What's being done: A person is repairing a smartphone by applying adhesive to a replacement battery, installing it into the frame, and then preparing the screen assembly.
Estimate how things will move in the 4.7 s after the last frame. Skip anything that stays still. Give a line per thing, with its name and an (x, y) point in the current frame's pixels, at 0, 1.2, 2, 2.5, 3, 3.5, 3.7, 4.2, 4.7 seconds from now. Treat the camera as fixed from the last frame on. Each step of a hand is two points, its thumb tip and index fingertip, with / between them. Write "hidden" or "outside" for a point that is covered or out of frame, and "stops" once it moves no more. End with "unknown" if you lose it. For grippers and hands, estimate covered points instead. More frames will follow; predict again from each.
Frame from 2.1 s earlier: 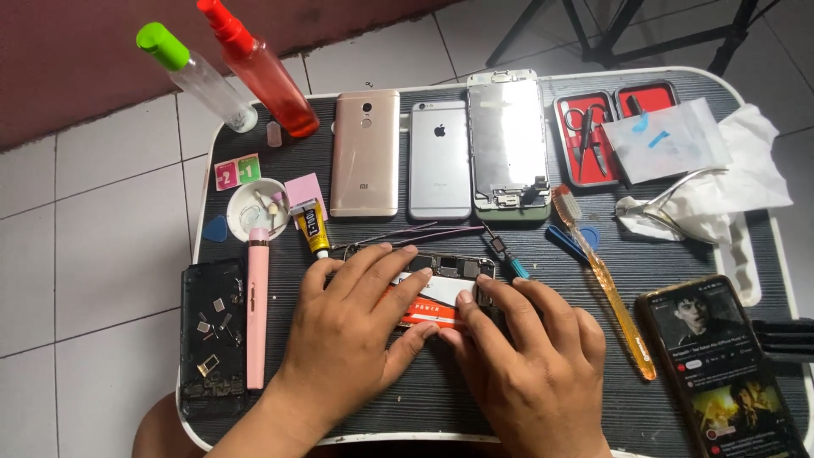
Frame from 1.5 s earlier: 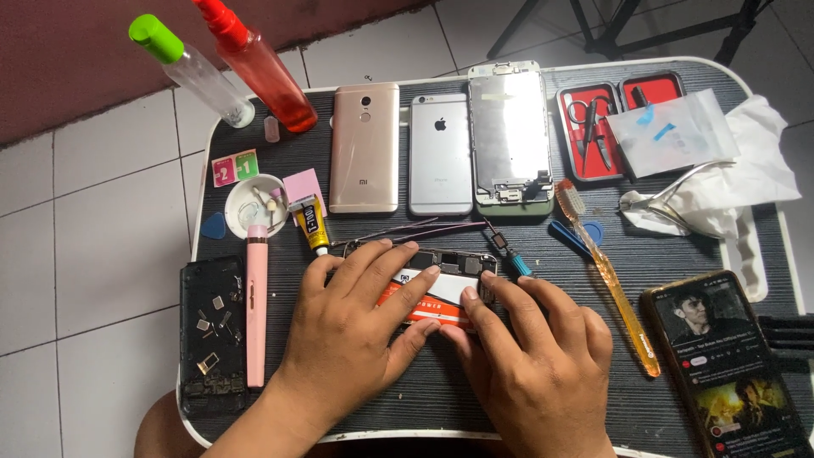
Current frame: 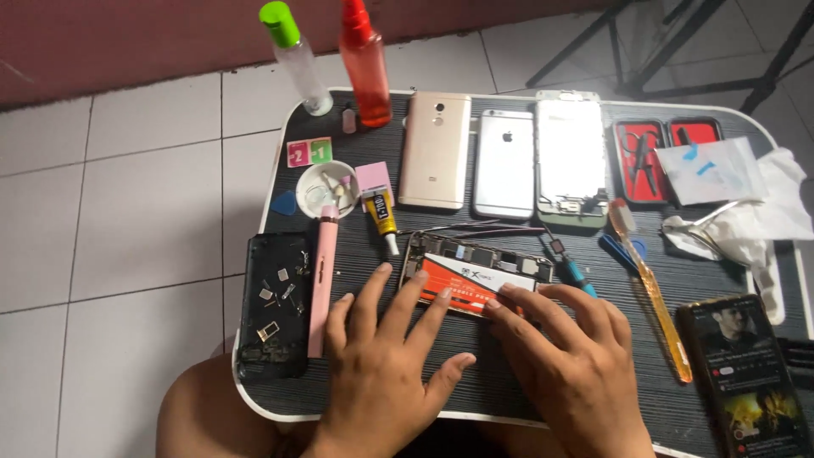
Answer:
white phone screen assembly: (570, 154) (570, 154) (570, 154) (570, 154) (570, 154) (570, 154) (570, 154) (559, 141) (582, 128)
left hand: (472, 355)/(446, 297) (457, 348)/(454, 295) (465, 373)/(433, 294) (464, 377)/(436, 296) (464, 376)/(445, 284) (467, 381)/(462, 297) (481, 417)/(467, 323) (503, 447)/(485, 331) (529, 443)/(507, 315)
right hand: (502, 325)/(490, 305) (485, 331)/(458, 300) (466, 336)/(467, 298) (467, 337)/(470, 298) (471, 329)/(468, 300) (478, 344)/(473, 321) (494, 310)/(503, 289) (530, 150)/(582, 145) (555, 137)/(626, 101)

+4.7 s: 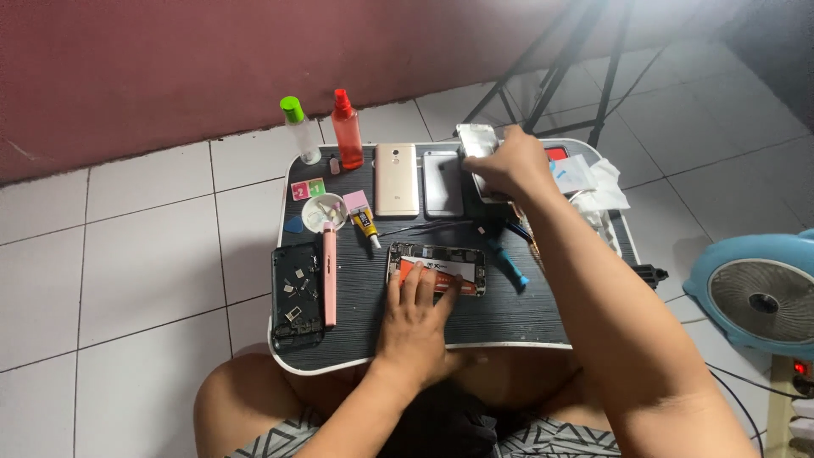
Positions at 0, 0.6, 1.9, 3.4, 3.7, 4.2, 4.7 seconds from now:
white phone screen assembly: (483, 159) (470, 205) (362, 247) (382, 255) (383, 259) (393, 266) (393, 264)
left hand: (486, 360)/(459, 279) (435, 266)/(428, 228) (415, 290)/(405, 227) (411, 264)/(411, 244) (413, 263)/(388, 223) (416, 267)/(417, 254) (413, 261)/(415, 250)
right hand: (468, 164)/(504, 142) (457, 205)/(474, 173) (437, 249)/(417, 250) (428, 274)/(427, 261) stops

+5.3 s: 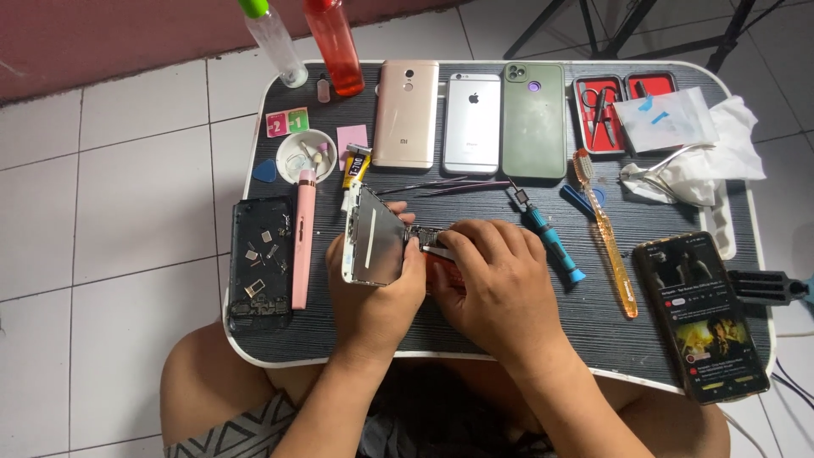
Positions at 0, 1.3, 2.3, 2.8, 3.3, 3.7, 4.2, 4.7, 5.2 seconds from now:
white phone screen assembly: (375, 239) (389, 235) (399, 238) (388, 236) (386, 235) (385, 235) (397, 235) (386, 230) (382, 229)
open phone frame with orange battery: (468, 265) (460, 274) (461, 280) (457, 280) stops
left hand: (407, 234)/(409, 221) (409, 252)/(420, 226) (409, 253)/(415, 217) (407, 248)/(415, 241) (404, 248)/(420, 227) (403, 248)/(419, 227) (408, 250)/(416, 215) (406, 245)/(417, 222) (405, 245)/(417, 231)
right hand: (437, 260)/(444, 239) (439, 295)/(423, 247) (439, 307)/(427, 248) (436, 303)/(422, 251) (430, 303)/(429, 255) (436, 306)/(424, 246) (432, 306)/(420, 247) (430, 300)/(439, 269) (430, 311)/(422, 247)

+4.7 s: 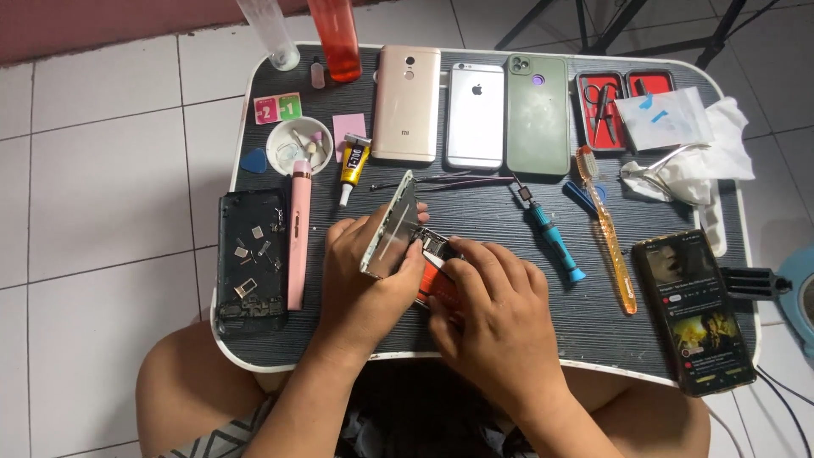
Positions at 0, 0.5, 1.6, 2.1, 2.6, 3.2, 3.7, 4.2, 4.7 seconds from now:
white phone screen assembly: (390, 228) (387, 228) (384, 227) (380, 222) (391, 232) (401, 232) stops
right hand: (436, 302)/(447, 269) (436, 312)/(429, 247) (436, 308)/(442, 255) (434, 302)/(448, 260) (436, 304)/(446, 257) (438, 312)/(435, 249) stops

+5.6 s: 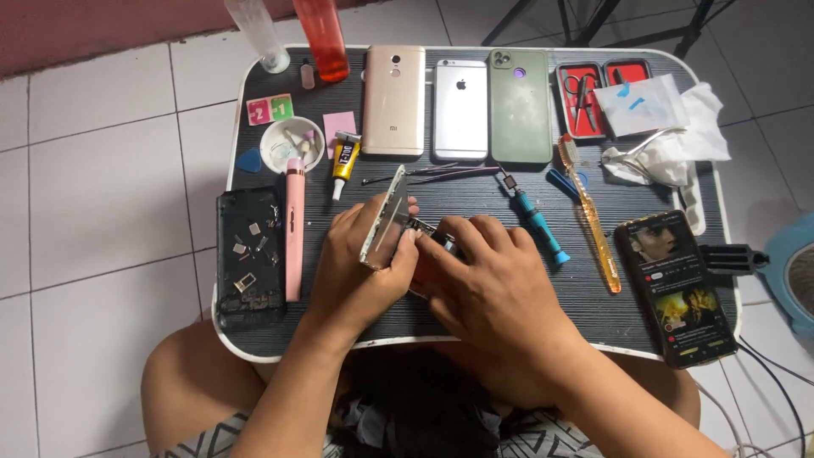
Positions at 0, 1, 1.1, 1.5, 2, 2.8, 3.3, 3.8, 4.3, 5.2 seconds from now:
white phone screen assembly: (385, 220) (399, 229) (399, 229) (392, 227) stops
left hand: (405, 237)/(407, 228) (403, 243)/(408, 208) (403, 242)/(408, 207) (407, 240)/(412, 207) (404, 237)/(410, 207) (402, 238)/(411, 210) (402, 238)/(410, 208) (401, 243)/(410, 208) (402, 240)/(414, 214) (405, 236)/(416, 214)
right hand: (435, 302)/(417, 241) (432, 298)/(418, 235) (430, 296)/(418, 238) (428, 291)/(419, 239) (436, 287)/(447, 227) (434, 291)/(420, 238) (428, 292)/(424, 239) (432, 295)/(421, 239) stops

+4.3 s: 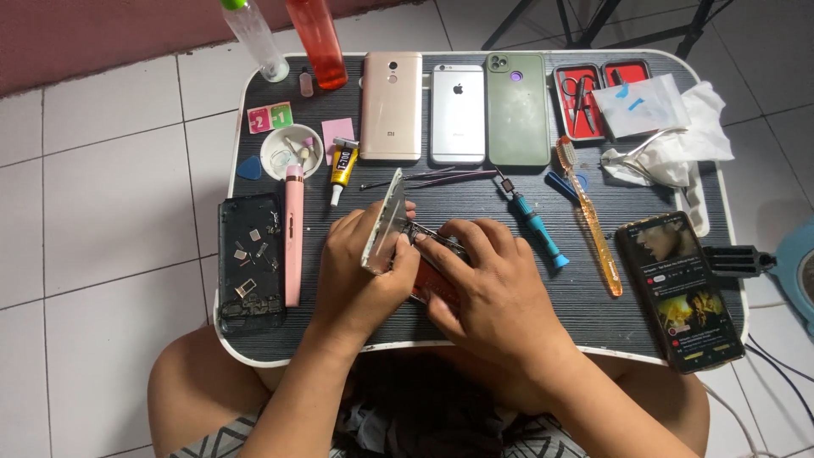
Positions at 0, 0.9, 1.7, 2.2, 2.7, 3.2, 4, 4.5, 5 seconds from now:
white phone screen assembly: (384, 224) (388, 226) (422, 250) stops
left hand: (399, 240)/(411, 215) (402, 237)/(413, 214) (432, 239)/(424, 213) (435, 241)/(425, 212) stops
right hand: (431, 293)/(420, 239) (432, 298)/(418, 235) (442, 296)/(439, 241) (442, 293)/(434, 252) (430, 293)/(432, 251) (440, 299)/(432, 243) (441, 297)/(439, 244) (437, 297)/(437, 256) (426, 296)/(436, 257)

